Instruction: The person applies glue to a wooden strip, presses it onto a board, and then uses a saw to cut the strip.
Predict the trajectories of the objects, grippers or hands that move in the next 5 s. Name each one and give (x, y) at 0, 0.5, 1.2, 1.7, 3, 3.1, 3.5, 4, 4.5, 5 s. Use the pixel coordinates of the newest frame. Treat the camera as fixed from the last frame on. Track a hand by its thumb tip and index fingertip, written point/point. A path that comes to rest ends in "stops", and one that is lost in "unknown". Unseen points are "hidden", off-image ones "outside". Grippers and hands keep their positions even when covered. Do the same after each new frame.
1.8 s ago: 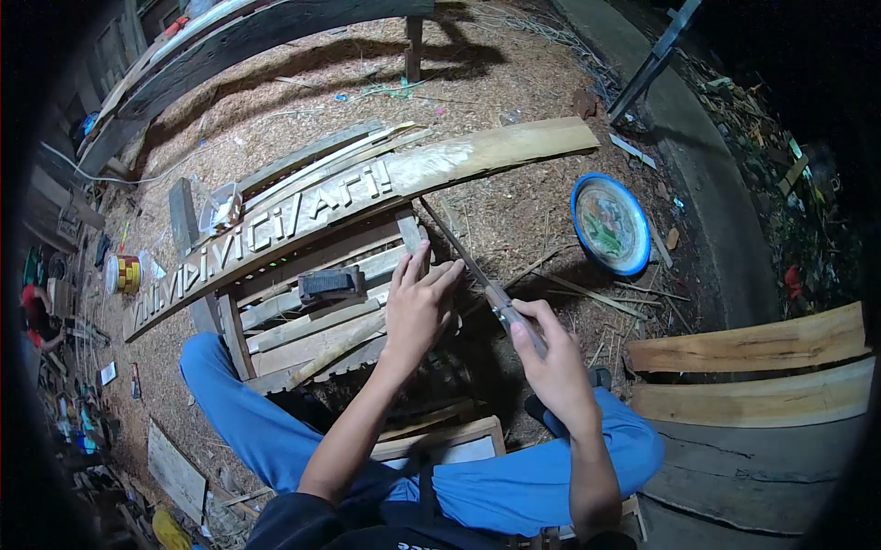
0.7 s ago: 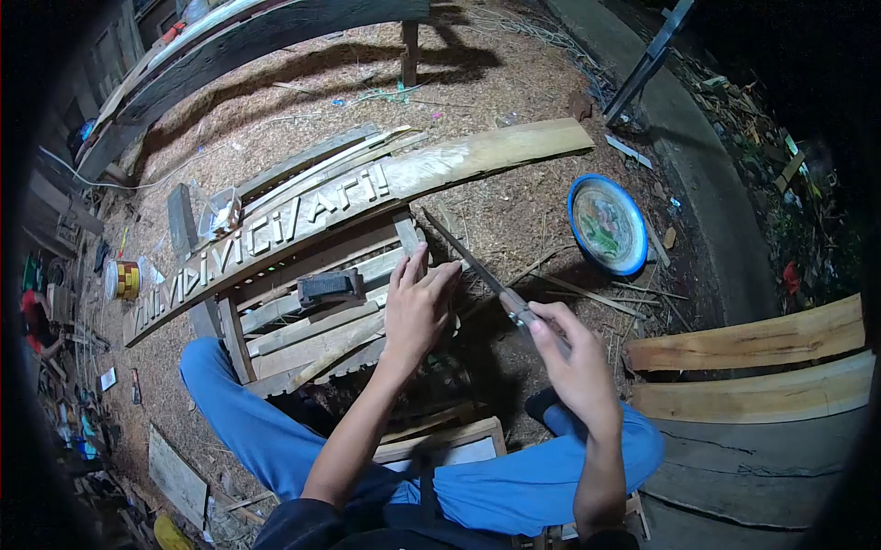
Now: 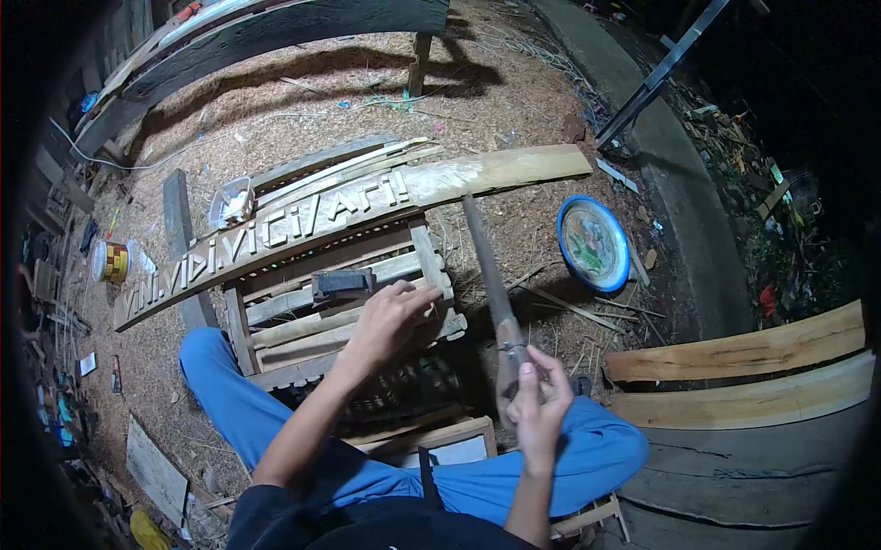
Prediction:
hand saw with narrow blade: (501, 309) (453, 313) (450, 320) (452, 326) (460, 329) (458, 324) (457, 326) (460, 328) (458, 325) (461, 331)
right hand: (526, 362)/(526, 348) (464, 372)/(469, 357) (470, 372)/(475, 357) (473, 377)/(476, 365) (483, 378)/(486, 366) (481, 373)/(484, 361) (479, 375)/(482, 363) (484, 378)/(485, 368) (478, 375)/(480, 364) (483, 382)/(485, 372)

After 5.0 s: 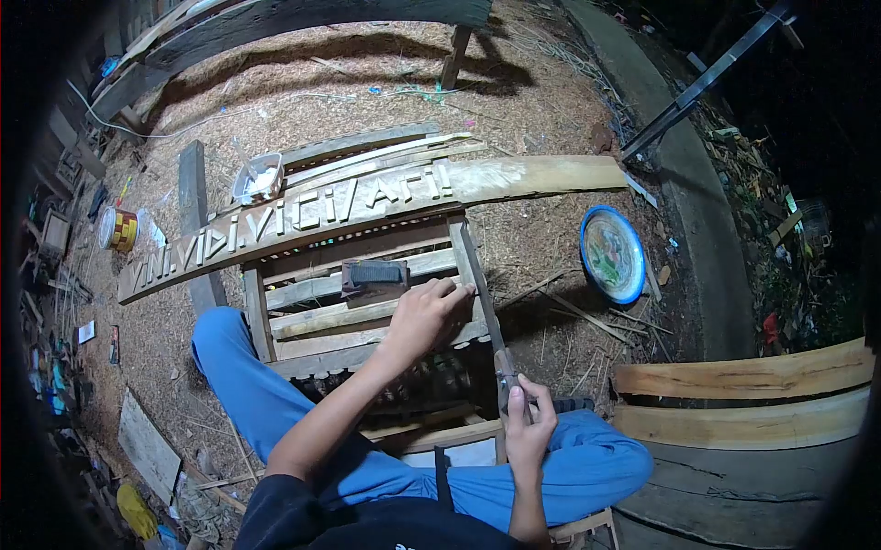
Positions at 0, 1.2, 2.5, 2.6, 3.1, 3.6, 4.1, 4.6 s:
right hand: (513, 387)/(515, 376) (507, 379)/(511, 369) (507, 384)/(512, 372) (510, 391)/(516, 378) (505, 371)/(512, 359) (508, 399)/(513, 387) (508, 392)/(513, 380) (512, 400)/(516, 388)

